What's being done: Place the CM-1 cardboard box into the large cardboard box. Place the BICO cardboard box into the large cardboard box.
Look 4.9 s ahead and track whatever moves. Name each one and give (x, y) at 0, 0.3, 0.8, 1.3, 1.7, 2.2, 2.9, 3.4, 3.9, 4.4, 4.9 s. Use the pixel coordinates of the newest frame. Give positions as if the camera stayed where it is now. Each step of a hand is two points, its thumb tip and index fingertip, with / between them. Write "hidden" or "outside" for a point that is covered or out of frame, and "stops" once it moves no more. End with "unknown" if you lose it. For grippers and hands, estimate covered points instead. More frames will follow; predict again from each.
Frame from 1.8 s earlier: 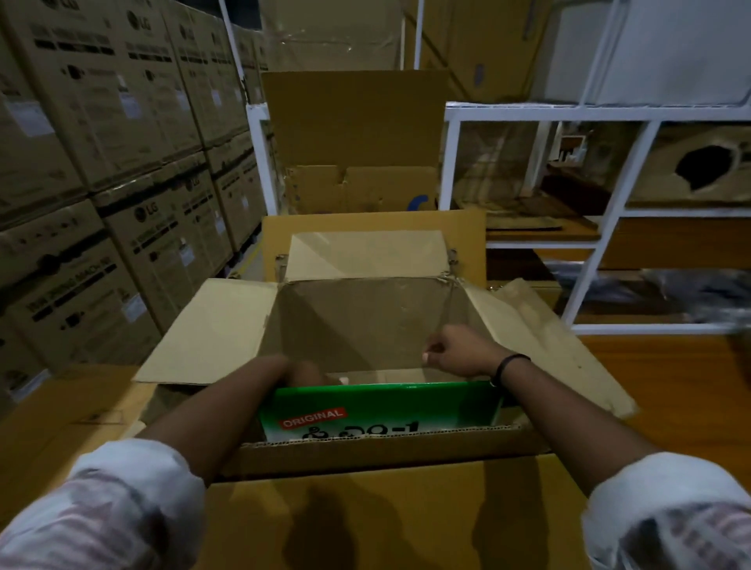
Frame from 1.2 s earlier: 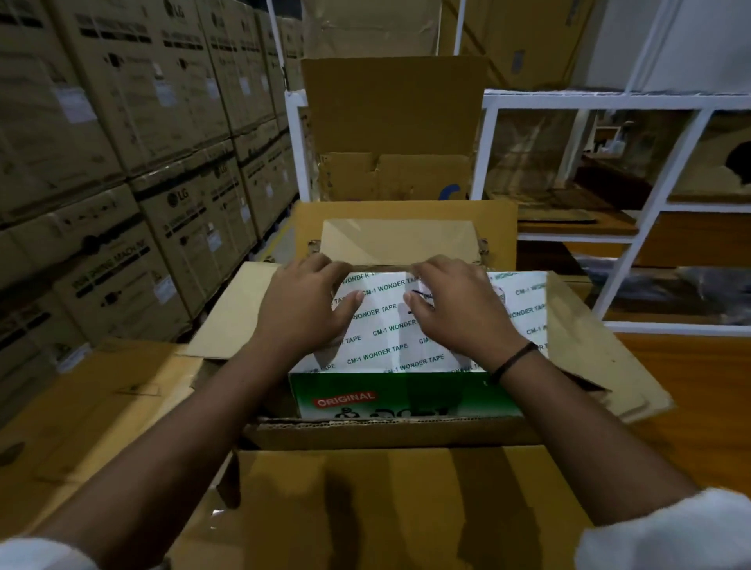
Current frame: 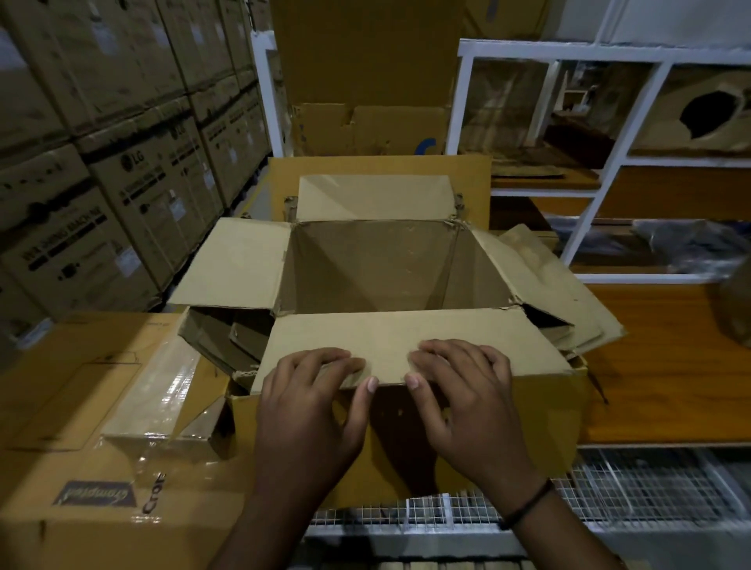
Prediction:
CM-1 cardboard box with green print: (385, 294) (385, 291) (456, 281) stops
small brown BICO cardboard box: hidden outside outside outside outside outside outside outside outside (712, 311) (673, 316)
left hand: (369, 386)/(359, 366) (418, 380)/(404, 356) (602, 412)/(582, 387) outside outside outside outside outside outside outside/(707, 311) (737, 338)/(678, 317)
right hand: (417, 377)/(419, 360) (466, 381)/(464, 360) (634, 407)/(623, 379) outside outside outside outside outside outside outside outside/(741, 345)

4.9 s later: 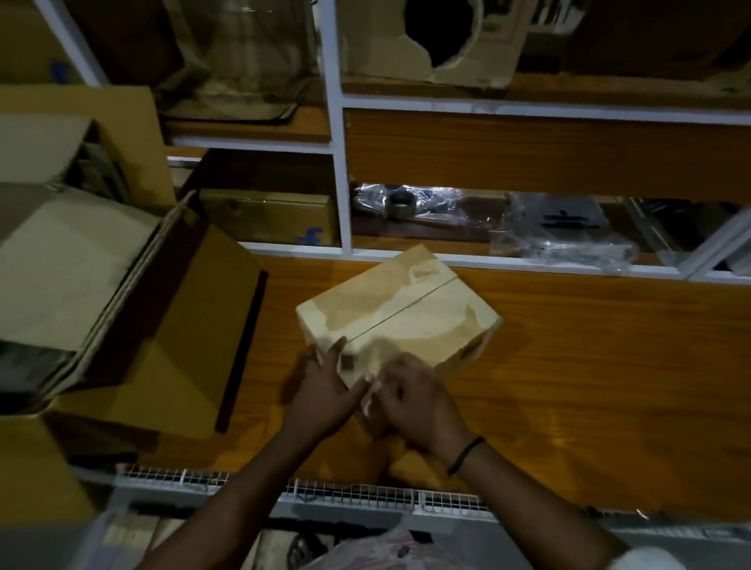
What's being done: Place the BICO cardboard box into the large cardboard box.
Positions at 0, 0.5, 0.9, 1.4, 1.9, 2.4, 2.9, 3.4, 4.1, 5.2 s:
small brown BICO cardboard box: (399, 323) (394, 326) (378, 333) (371, 337) (349, 338) (302, 285) (92, 240) outside outside (11, 296)
left hand: (376, 374)/(343, 334) (349, 408)/(328, 330) (319, 382)/(301, 319) (307, 389)/(288, 321) (267, 394)/(244, 320) (147, 392)/(72, 274) outside outside outside outside
right hand: (380, 380)/(376, 384) (419, 348)/(448, 314) (392, 386)/(426, 343) (367, 393)/(405, 343) (333, 403)/(376, 348) (259, 417)/(334, 327) outside outside outside outside

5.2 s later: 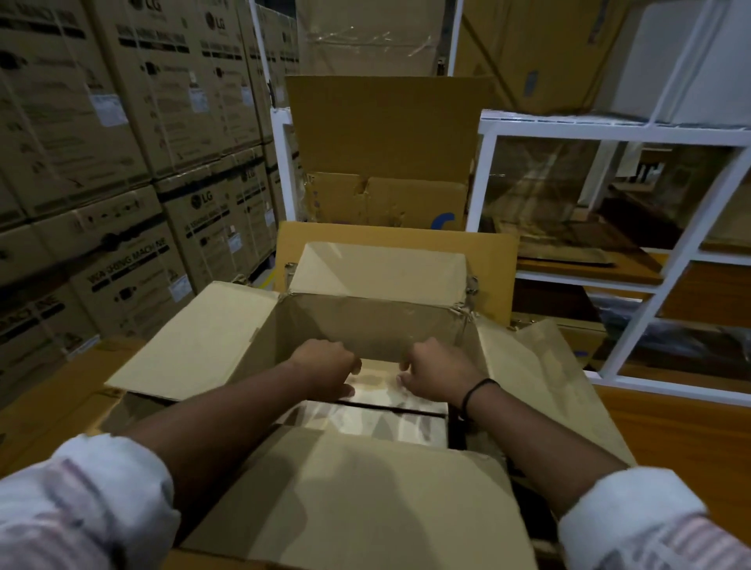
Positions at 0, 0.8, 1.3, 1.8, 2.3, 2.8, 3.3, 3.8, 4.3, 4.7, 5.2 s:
small brown BICO cardboard box: (378, 402) (372, 403) (371, 390) (372, 392) (367, 405) (352, 400) (359, 396) (363, 400) (367, 383) (358, 383) (353, 390)
left hand: (354, 390)/(357, 368) (358, 365)/(372, 344) (352, 339)/(362, 323) (352, 356)/(363, 339) (354, 399)/(349, 404) (337, 429)/(322, 437) (345, 448)/(347, 450) (342, 436)/(340, 430) (341, 427)/(341, 408) (304, 416)/(291, 379) (310, 413)/(296, 374)
right hand: (398, 377)/(404, 370) (403, 368)/(408, 361) (419, 322)/(413, 315) (416, 339)/(412, 329) (377, 393)/(379, 398) (360, 435)/(385, 448) (377, 446)/(377, 449) (382, 408)/(378, 381) (383, 388)/(384, 347) (370, 404)/(375, 365) (363, 418)/(380, 410)

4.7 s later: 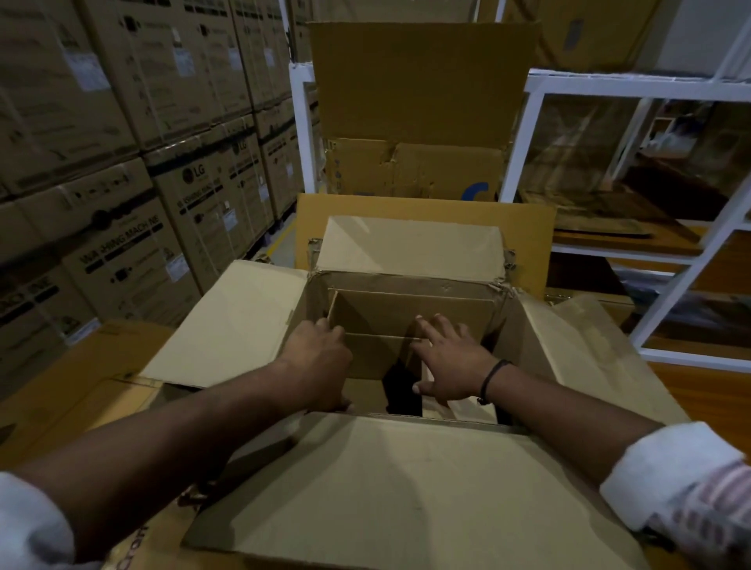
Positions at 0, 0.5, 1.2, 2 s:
left hand: (351, 402)/(332, 363) (360, 398)/(336, 357) (377, 407)/(356, 373) (376, 384)/(357, 361)
right hand: (414, 386)/(413, 345) (409, 400)/(422, 391) (478, 363)/(479, 349) (477, 351)/(478, 339)

